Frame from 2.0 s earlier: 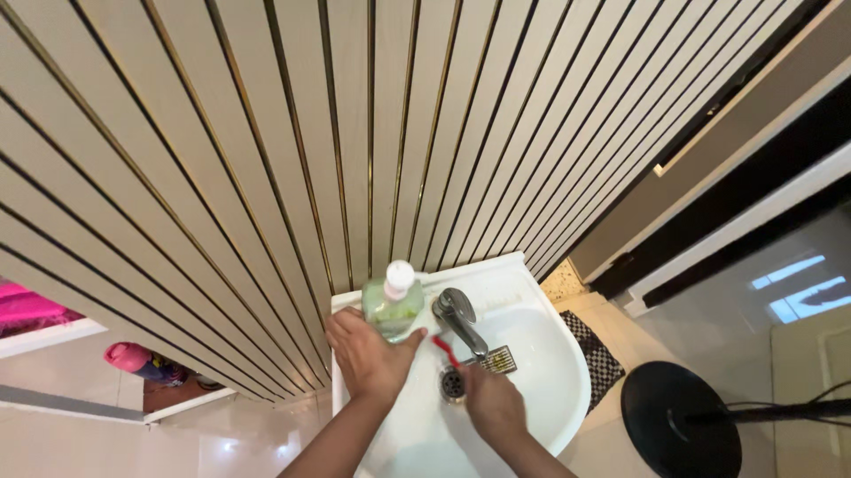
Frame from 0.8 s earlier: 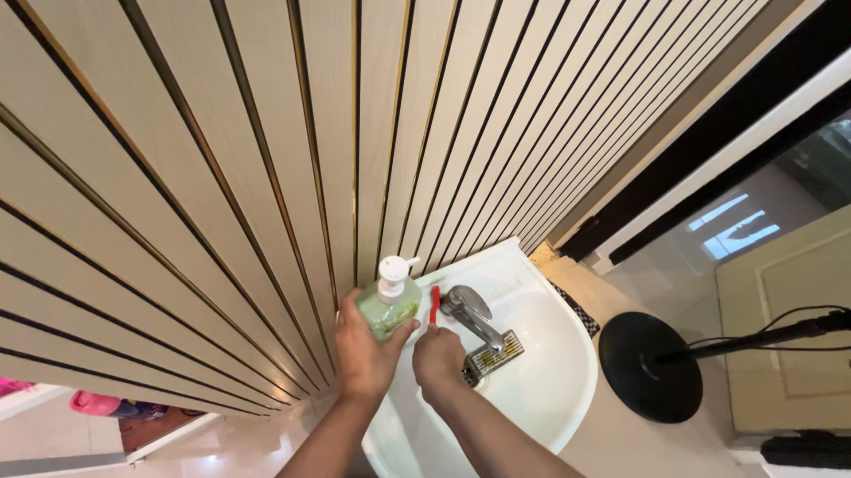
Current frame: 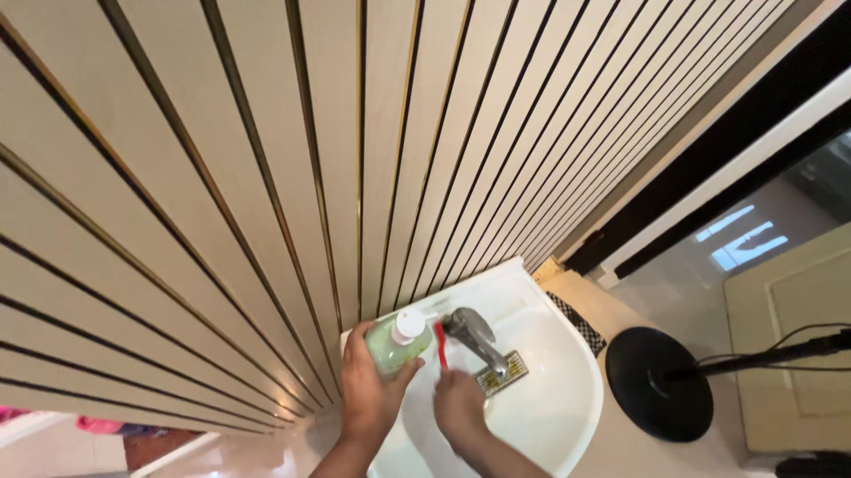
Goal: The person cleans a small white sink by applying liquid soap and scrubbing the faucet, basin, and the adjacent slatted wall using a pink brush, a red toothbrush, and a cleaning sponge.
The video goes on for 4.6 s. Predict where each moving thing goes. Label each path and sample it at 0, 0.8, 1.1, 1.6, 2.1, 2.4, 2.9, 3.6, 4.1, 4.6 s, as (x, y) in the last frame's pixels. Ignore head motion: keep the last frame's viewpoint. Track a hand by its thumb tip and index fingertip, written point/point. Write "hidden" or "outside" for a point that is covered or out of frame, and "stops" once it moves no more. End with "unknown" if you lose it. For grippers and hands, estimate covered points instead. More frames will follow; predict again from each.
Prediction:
green liquid soap pump bottle: (399, 340) (407, 332) (407, 332) (407, 332) (407, 332) (407, 332) (403, 333) (392, 338) (435, 339) (368, 366)
red toothbrush: (441, 349) (472, 308) (456, 302) (455, 305) (477, 300) (491, 313) (468, 376) (495, 378) (498, 303) (504, 309)
left hand: (417, 357)/(370, 320) (450, 332)/(436, 348) (437, 357)/(429, 344) (445, 350)/(430, 341) (456, 363)/(443, 360) (429, 380)/(400, 393) (434, 351)/(377, 308) (392, 318)/(385, 309) (427, 308)/(434, 309) (346, 334)/(357, 332)
right hand: (444, 369)/(441, 386) (485, 302)/(506, 313) (471, 296)/(488, 294) (466, 299)/(481, 295) (487, 296)/(493, 297) (506, 316)/(508, 325) (480, 386)/(481, 398) (511, 390)/(503, 390) (518, 303)/(515, 290) (510, 395)/(499, 372)

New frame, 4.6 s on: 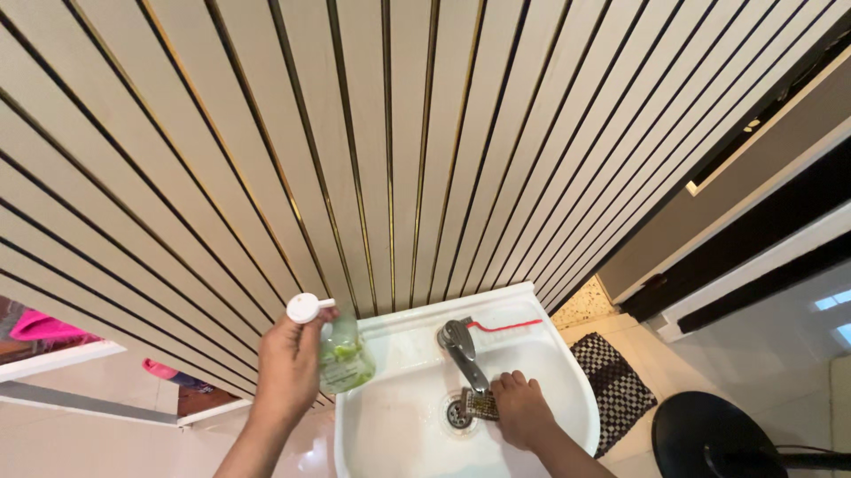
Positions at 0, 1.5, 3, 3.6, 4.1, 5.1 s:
green liquid soap pump bottle: (336, 351) (288, 357) (268, 375) (257, 403) (274, 412) (338, 394)
wooden scrub brush: (488, 404) (379, 326) (353, 350) (350, 432) (347, 461) (513, 473)
left hand: (317, 316)/(331, 317) (269, 335)/(285, 329) (252, 350)/(266, 345) (241, 376)/(255, 373) (258, 387)/(270, 380) (319, 372)/(332, 364)
right hand: (500, 418)/(494, 392) (395, 351)/(379, 311) (370, 373)/(357, 338) (362, 461)/(341, 420) outside/(337, 451) outside/(503, 461)

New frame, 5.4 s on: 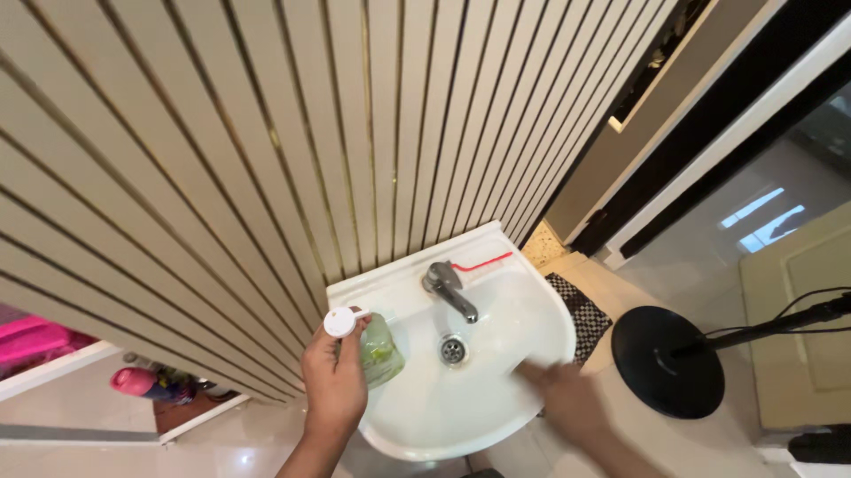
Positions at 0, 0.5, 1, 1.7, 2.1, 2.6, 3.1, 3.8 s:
green liquid soap pump bottle: (372, 348) (411, 328) (427, 325) (434, 307) (438, 304) (439, 296) (416, 306) (390, 316)
wooden scrub brush: (533, 376) (550, 315) (524, 283) (506, 218) (496, 224) (500, 223) (475, 231) (436, 248)
left hand: (354, 324)/(363, 317) (398, 309)/(405, 307) (410, 312)/(413, 308) (418, 296)/(420, 293) (420, 290)/(422, 289) (423, 280)/(427, 280) (400, 290)/(404, 289) (376, 299)/(382, 297)
right hand: (543, 394)/(517, 365) (571, 327)/(545, 303) (552, 295)/(529, 274) (527, 231)/(508, 208) (525, 231)/(499, 214) (512, 239)/(497, 214) (496, 242)/(469, 224) (475, 256)/(434, 243)

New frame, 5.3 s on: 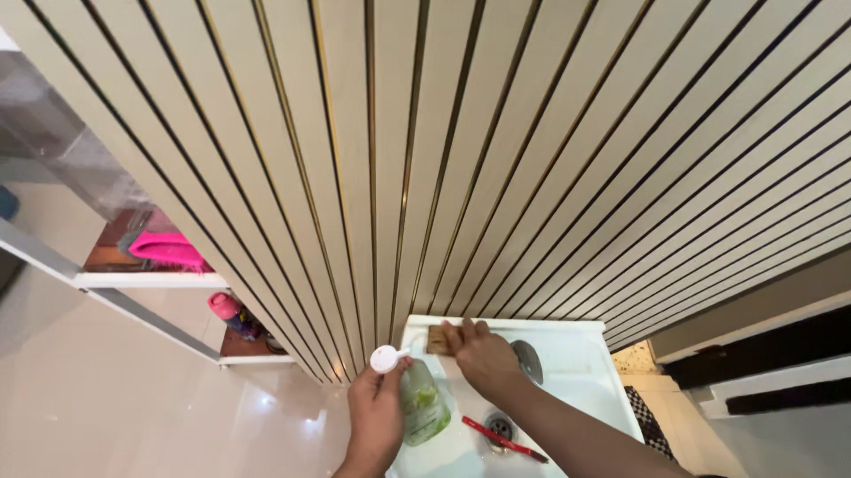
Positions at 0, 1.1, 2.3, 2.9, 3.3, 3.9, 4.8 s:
green liquid soap pump bottle: (416, 397) (435, 338) (451, 345) (445, 346) (440, 354) (437, 354) (437, 344)
wooden scrub brush: (445, 340) (463, 420) (547, 429) stops
chrome swivel faucet: (527, 362) (527, 362) (519, 370) (513, 363) (510, 369) (522, 359) (524, 349)
left hand: (397, 362)/(409, 362) (428, 318)/(436, 314) (476, 344)/(420, 322) (478, 371)/(396, 353) (475, 365)/(404, 345) (471, 364)/(394, 355) (469, 357)/(407, 342)
right hand: (459, 349)/(445, 315) (469, 443)/(464, 402) (534, 329)/(518, 354) (518, 371)/(501, 389) (503, 394)/(517, 400) (541, 394)/(549, 393) (545, 373)/(541, 354)

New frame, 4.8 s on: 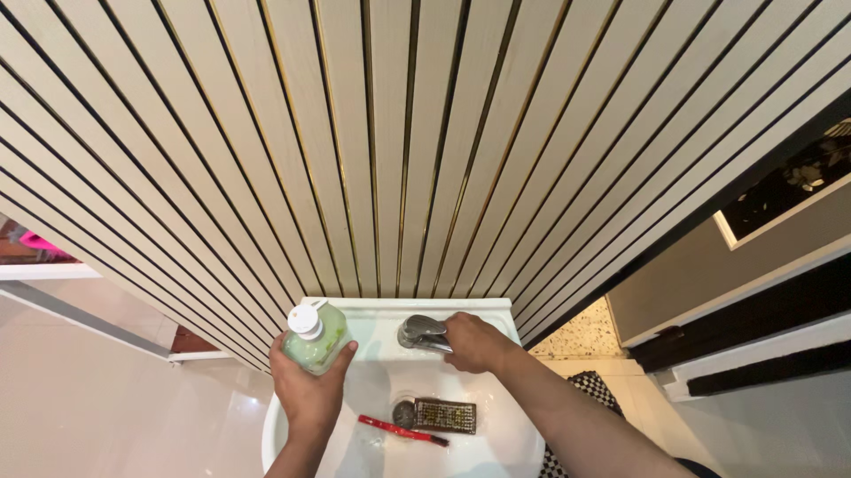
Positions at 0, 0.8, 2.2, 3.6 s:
chrome swivel faucet: (429, 336) (433, 336) (414, 356) (414, 356)
left hand: (351, 347)/(288, 334) (351, 342)/(286, 332) (360, 361)/(289, 352) (471, 375)/(464, 365)
right hand: (448, 359)/(446, 340) (442, 360)/(469, 336) (438, 374)/(422, 392) (493, 364)/(471, 365)

